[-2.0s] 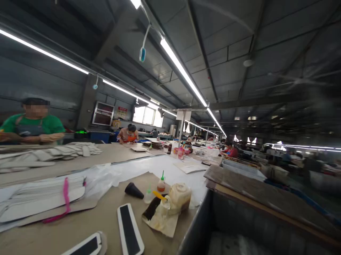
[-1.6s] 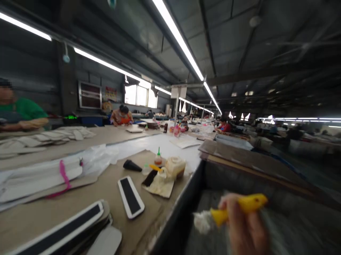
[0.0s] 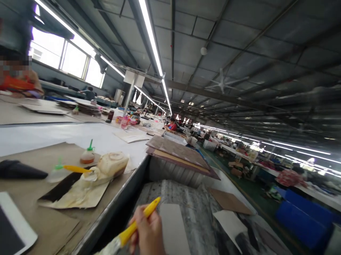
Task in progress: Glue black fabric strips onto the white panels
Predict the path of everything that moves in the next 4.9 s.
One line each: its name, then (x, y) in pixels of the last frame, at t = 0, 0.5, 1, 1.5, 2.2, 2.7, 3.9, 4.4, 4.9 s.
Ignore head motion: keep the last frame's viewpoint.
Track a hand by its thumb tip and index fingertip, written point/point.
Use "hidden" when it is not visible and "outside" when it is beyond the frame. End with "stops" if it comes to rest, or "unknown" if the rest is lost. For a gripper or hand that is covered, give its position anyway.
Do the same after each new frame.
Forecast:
yellow-handled glue brush: (129, 231) (119, 225) (99, 244) (98, 254) (134, 220) (124, 235) (127, 230) (128, 233) (128, 235)
right hand: (147, 201)/(144, 209) (126, 214)/(131, 213) (106, 220)/(117, 217) (92, 241)/(106, 242) (138, 201)/(143, 206) (124, 220)/(128, 224) (126, 214)/(133, 219) unknown

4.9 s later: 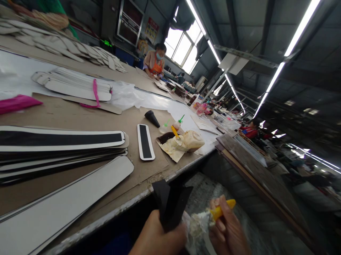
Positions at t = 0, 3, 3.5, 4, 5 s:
yellow-handled glue brush: (213, 214) hidden hidden (223, 224) (194, 177)
bundle of black fabric strips: (170, 205) (176, 213) (147, 190) hidden hidden
left hand: (193, 221)/(184, 233) (197, 214)/(191, 218) (168, 202)/(163, 204) unknown

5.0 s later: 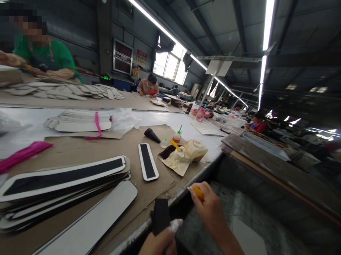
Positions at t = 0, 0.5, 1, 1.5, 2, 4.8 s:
yellow-handled glue brush: (197, 191) (182, 158) (181, 156) (171, 212) (173, 205) hidden
bundle of black fabric strips: hidden hidden (147, 207) (145, 212) (131, 227) hidden
right hand: (193, 190)/(191, 190) (180, 160)/(182, 159) (177, 159)/(179, 159) (158, 219)/(162, 226) (160, 207)/(169, 219) unknown

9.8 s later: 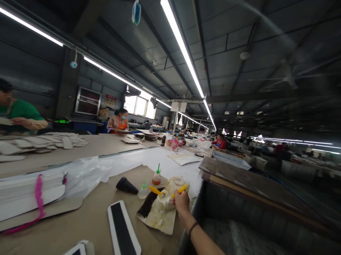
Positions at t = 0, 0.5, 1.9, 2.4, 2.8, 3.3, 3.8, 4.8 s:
yellow-handled glue brush: (177, 193) outside outside hidden outside outside hidden hidden
right hand: (173, 187)/(173, 191) outside outside unknown

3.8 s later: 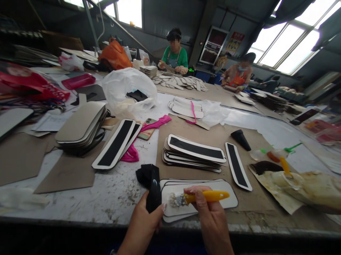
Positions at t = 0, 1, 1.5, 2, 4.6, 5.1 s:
yellow-handled glue brush: (197, 198) (188, 195) (182, 193) (191, 198) hidden hidden
bundle of black fabric strips: (152, 188) (147, 194) (156, 201) (166, 203) (112, 222) (105, 204)
left hand: (167, 200)/(159, 193) (158, 199)/(158, 210) unknown

